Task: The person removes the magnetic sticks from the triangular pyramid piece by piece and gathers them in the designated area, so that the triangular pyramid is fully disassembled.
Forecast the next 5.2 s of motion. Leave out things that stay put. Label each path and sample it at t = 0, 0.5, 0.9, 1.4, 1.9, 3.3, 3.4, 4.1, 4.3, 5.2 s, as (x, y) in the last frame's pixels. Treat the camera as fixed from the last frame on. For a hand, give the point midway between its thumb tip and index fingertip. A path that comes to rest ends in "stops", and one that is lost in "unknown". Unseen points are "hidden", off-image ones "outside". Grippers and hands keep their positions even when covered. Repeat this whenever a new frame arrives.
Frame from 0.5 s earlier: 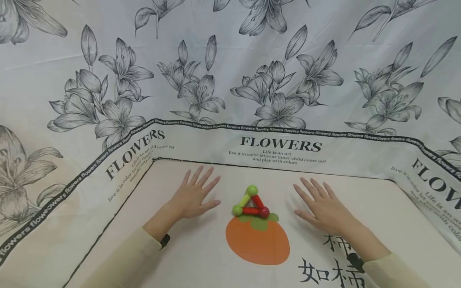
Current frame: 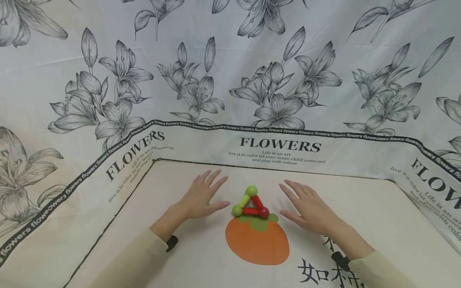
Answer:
green magnetic ball: (251, 191) (251, 191) (251, 191) (251, 190) (252, 191) (228, 193) (227, 196) (226, 209) stops
green magnetic ball: (237, 210) (237, 210) (237, 210) (237, 210) (237, 210) (242, 217) (243, 218) (249, 225) stops
lime green magnetic stick: (244, 201) (244, 201) (244, 201) (244, 201) (244, 203) (235, 206) (235, 207) (237, 217) stops
blue magnetic stick: hidden hidden hidden hidden hidden (245, 205) (245, 206) (248, 211) stops
red magnetic stick: hidden hidden hidden hidden hidden (238, 195) (237, 197) (237, 205) stops
red magnetic stick: (257, 202) (257, 202) (257, 202) (257, 200) (257, 199) (278, 205) (278, 205) (284, 211) (284, 214) hidden
red magnetic stick: (250, 211) (250, 211) (250, 211) (250, 211) (250, 211) (255, 214) (255, 215) (261, 219) stops
left hand: (235, 189) (242, 188) (249, 188) (257, 189) (262, 191) (237, 194) (236, 197) (235, 211) stops
right hand: (287, 197) (277, 198) (271, 199) (263, 202) (259, 201) (282, 206) (283, 207) (289, 213) (289, 216) (262, 204)

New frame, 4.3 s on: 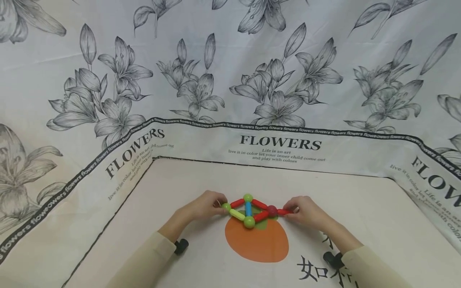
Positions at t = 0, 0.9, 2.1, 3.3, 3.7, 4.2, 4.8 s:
right hand: (289, 213) (262, 201) (242, 205) (245, 201) (243, 211) (243, 220) (245, 223)

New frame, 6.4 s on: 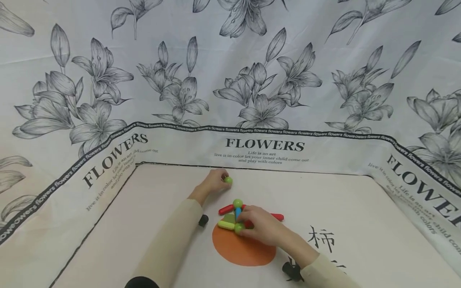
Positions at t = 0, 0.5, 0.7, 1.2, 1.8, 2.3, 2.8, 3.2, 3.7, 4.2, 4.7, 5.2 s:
red magnetic stick: (226, 210) (226, 210) (226, 210) (226, 210) (226, 210) (226, 209) (227, 208) (226, 208) (225, 208) (216, 207) (192, 194) (180, 190)
left hand: (237, 181) (236, 181) (233, 184) (228, 186) (224, 200) (230, 209) (232, 210) (231, 210) (230, 211) (221, 210) (198, 196) (186, 192)
right hand: (243, 228) (244, 228) (243, 228) (243, 227) (250, 205) (244, 202) stops

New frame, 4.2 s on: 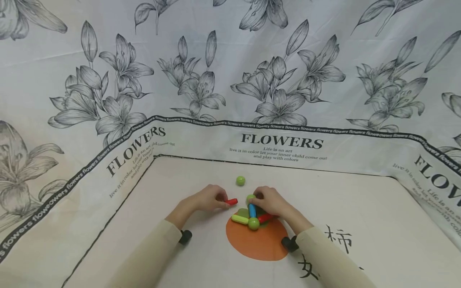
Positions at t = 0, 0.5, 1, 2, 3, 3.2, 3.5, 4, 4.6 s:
lime green magnetic stick: (240, 219) (240, 219) (240, 219) (240, 219) (240, 218) (237, 213) (217, 200) (193, 195) (192, 195)
red magnetic stick: (230, 202) (207, 187) (195, 183) stops
left hand: (235, 205) (213, 190) (201, 186) (224, 203) (246, 219) (243, 216) (223, 202) (200, 196) (198, 197)
right hand: (258, 199) (258, 199) (258, 199) (262, 214) (257, 223) (257, 223) (257, 223) (256, 224) (262, 221)

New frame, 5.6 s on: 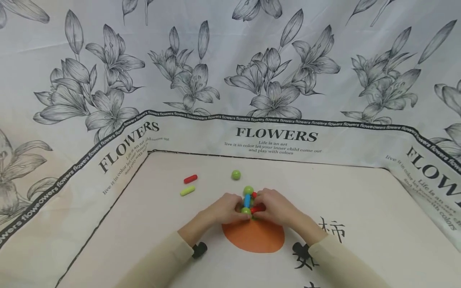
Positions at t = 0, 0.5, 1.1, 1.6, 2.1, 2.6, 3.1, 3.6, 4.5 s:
green magnetic ball: (246, 212) (243, 211) (236, 208) (235, 207) (235, 208) (235, 213) (223, 199) (224, 174) hidden
red magnetic stick: (255, 195) (255, 195) (257, 197) hidden hidden hidden hidden hidden (265, 205)
left hand: (254, 214) (252, 213) (244, 210) (244, 209) (244, 209) (242, 215) (233, 200) (233, 175) (238, 176)
right hand: (260, 213) (258, 212) (261, 214) (254, 205) (248, 203) (250, 202) (251, 203) (259, 193) (261, 192)

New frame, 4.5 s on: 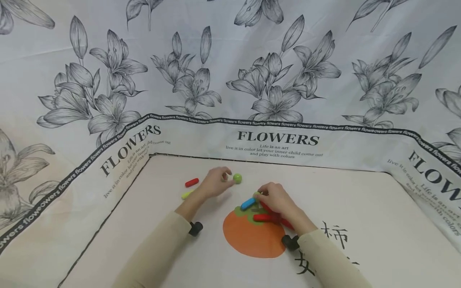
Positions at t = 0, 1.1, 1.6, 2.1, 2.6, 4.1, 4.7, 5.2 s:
green magnetic ball: (257, 196) (257, 197) (256, 198) (257, 198) (255, 201) (248, 191) (252, 182) (250, 182)
blue magnetic stick: (248, 204) (224, 190) (211, 187) stops
red magnetic stick: (262, 218) (262, 218) (262, 218) (262, 218) (264, 221) (268, 226) stops
left hand: (239, 179) (232, 192) (217, 189) (236, 195) (260, 203) (257, 192) (258, 179) (264, 204)
right hand: (262, 195) (263, 197) (262, 198) (267, 202) (269, 209) (268, 215) (268, 216) (285, 211)

